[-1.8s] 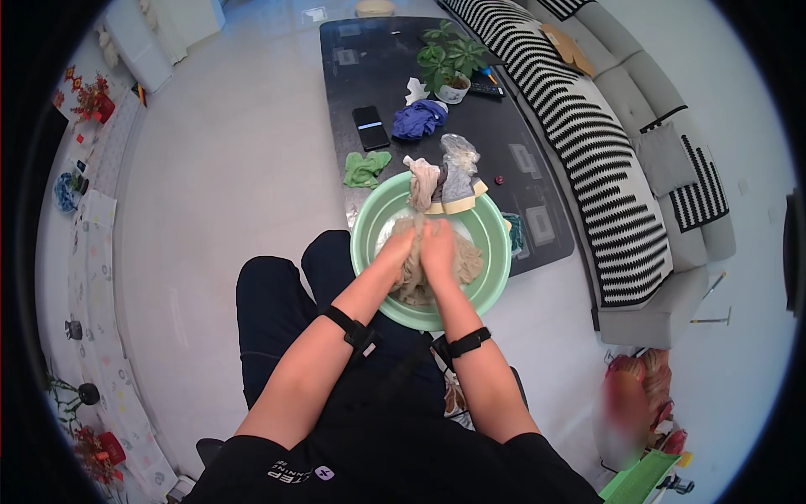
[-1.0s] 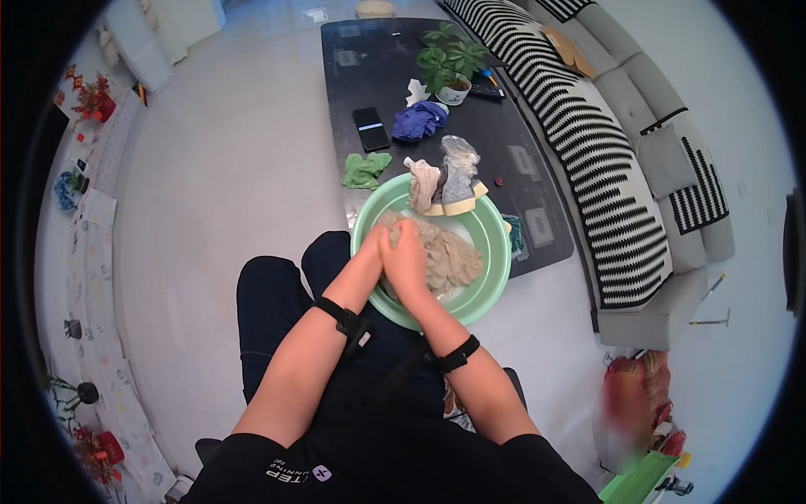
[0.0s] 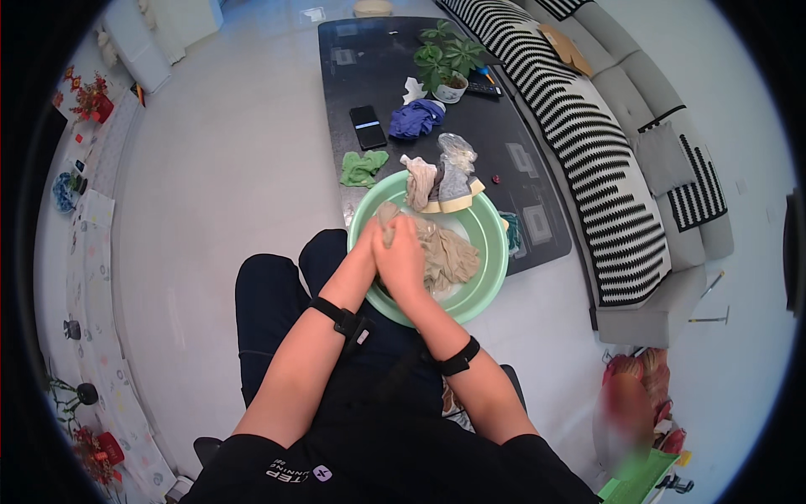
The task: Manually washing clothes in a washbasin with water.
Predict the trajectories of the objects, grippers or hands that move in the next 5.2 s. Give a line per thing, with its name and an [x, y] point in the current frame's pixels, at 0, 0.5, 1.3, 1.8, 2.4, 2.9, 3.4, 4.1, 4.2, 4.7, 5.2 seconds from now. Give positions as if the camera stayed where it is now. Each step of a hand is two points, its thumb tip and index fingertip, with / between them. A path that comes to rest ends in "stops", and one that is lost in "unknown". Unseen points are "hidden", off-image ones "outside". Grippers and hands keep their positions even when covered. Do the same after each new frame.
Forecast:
left hand: [401, 209]/[413, 219] [413, 209]/[426, 219] [381, 207]/[396, 213] [406, 212]/[415, 220] [387, 212]/[408, 209] [407, 215]/[418, 224] [400, 218]/[412, 220] [406, 215]/[417, 224] stops
right hand: [380, 229]/[393, 226] [411, 216]/[418, 222] [379, 225]/[389, 229] [380, 227]/[392, 233] [377, 224]/[387, 225] [384, 228]/[399, 224] [398, 224]/[408, 226] [407, 221]/[413, 228] [424, 215]/[429, 225] stops

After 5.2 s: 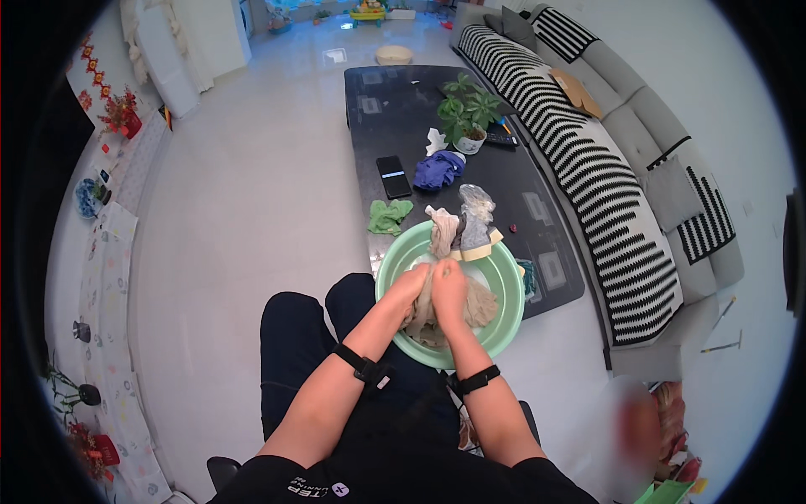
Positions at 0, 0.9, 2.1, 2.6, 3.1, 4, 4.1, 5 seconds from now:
beige garment: [438, 307] [456, 304] [455, 305] [450, 309] [454, 304] [432, 302] [432, 303] [449, 300]
left hand: [426, 265]/[436, 274] [427, 264]/[436, 273] [415, 261]/[426, 265] [423, 262]/[432, 271] [426, 268]/[438, 277] [408, 241]/[420, 247] [408, 240]/[420, 245] [406, 253]/[414, 258]
right hand: [441, 261]/[443, 270] [417, 270]/[420, 273] [421, 270]/[426, 275] [434, 264]/[435, 270] [408, 273]/[411, 280] [418, 277]/[424, 261] [420, 275]/[426, 260] [406, 273]/[420, 261]

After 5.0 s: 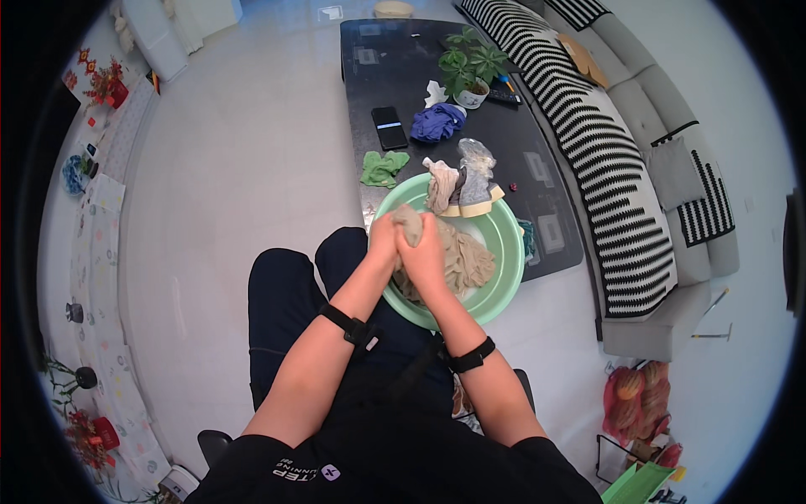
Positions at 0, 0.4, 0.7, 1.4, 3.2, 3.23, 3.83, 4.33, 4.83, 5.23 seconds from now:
beige garment: [448, 258] [449, 260] [438, 264] [431, 259] [455, 261] [452, 260] [437, 256] [440, 262] [437, 266] [443, 268]
left hand: [405, 207]/[413, 212] [409, 210]/[420, 217] [432, 223]/[437, 233] [419, 215]/[429, 224] [414, 218]/[424, 228] [410, 218]/[421, 227] [417, 222]/[406, 215] [439, 297]/[439, 249] [433, 280]/[433, 243] [430, 272]/[435, 254]
right hand: [405, 227]/[419, 215] [408, 229]/[423, 221] [439, 225]/[453, 222] [432, 223]/[442, 213] [413, 222]/[424, 221] [402, 225]/[414, 223] [458, 222]/[470, 215] [444, 256]/[453, 235] [436, 247]/[446, 228] [449, 257]/[463, 234]

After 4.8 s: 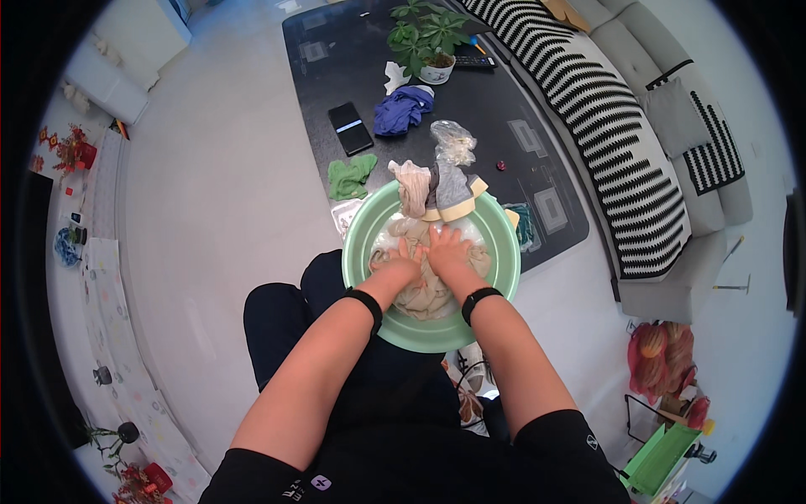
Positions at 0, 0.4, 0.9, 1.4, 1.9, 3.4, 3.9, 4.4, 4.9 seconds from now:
left hand: [426, 287]/[421, 245] [423, 277]/[425, 255] [387, 254]/[384, 250] [366, 249]/[363, 246] [416, 251]/[405, 218] [409, 235]/[424, 232] [417, 230]/[432, 226] [377, 226]/[393, 226] [389, 231]/[404, 227]
right hand: [424, 249]/[432, 225] [439, 258]/[452, 228] [457, 288]/[459, 247] [441, 245]/[444, 235] [460, 218]/[465, 211] [432, 230]/[440, 231] [441, 249]/[431, 237] [369, 249]/[381, 255] [379, 258]/[383, 252]

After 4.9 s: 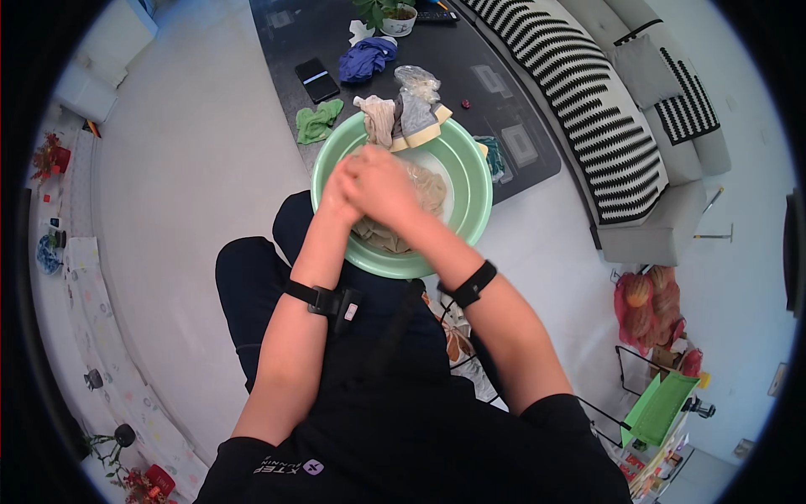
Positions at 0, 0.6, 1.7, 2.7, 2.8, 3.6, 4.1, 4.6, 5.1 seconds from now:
beige garment: [403, 204] [399, 200] [403, 193] [379, 189] [371, 187] [393, 202] [377, 202] [384, 197] [388, 198]
left hand: [356, 162]/[371, 157] [341, 162]/[358, 165] [369, 161]/[383, 162] [327, 140]/[344, 128] [315, 144]/[329, 134] [379, 161]/[396, 162] [361, 158]/[377, 157] [372, 151]/[386, 149] [377, 159]/[393, 160]
right hand: [345, 178]/[350, 174] [339, 184]/[344, 190] [353, 171]/[359, 180] [379, 176]/[386, 151] [379, 164]/[383, 139] [375, 169]/[379, 176] [374, 160]/[378, 168] [389, 149]/[393, 161] [400, 150]/[401, 161]

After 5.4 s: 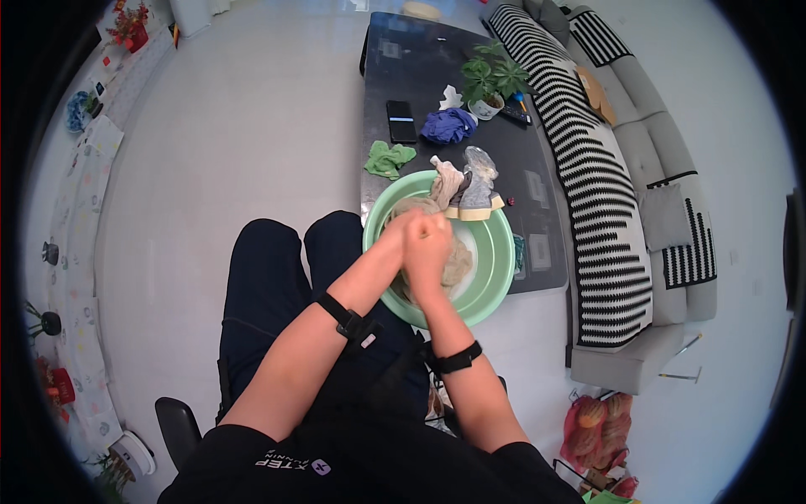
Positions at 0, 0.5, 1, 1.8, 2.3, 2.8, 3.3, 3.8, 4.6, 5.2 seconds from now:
beige garment: [424, 249] [424, 248] [422, 248] [430, 241] [423, 230] [416, 233] [424, 234] [432, 238] [422, 245] [426, 239]
left hand: [427, 217]/[434, 222] [411, 215]/[418, 223] [404, 214]/[412, 217] [419, 190]/[431, 194] [414, 187]/[424, 177] [398, 195]/[390, 184] [403, 207]/[420, 217] [413, 211]/[427, 222] [414, 198]/[431, 202] [426, 200]/[401, 197]
right hand: [418, 219]/[420, 230] [409, 220]/[410, 232] [403, 214]/[408, 229] [473, 215]/[460, 219] [411, 249]/[419, 226] [399, 232]/[407, 213] [397, 220]/[401, 225] [411, 222]/[412, 228] [448, 213]/[434, 213] [448, 230]/[444, 225]

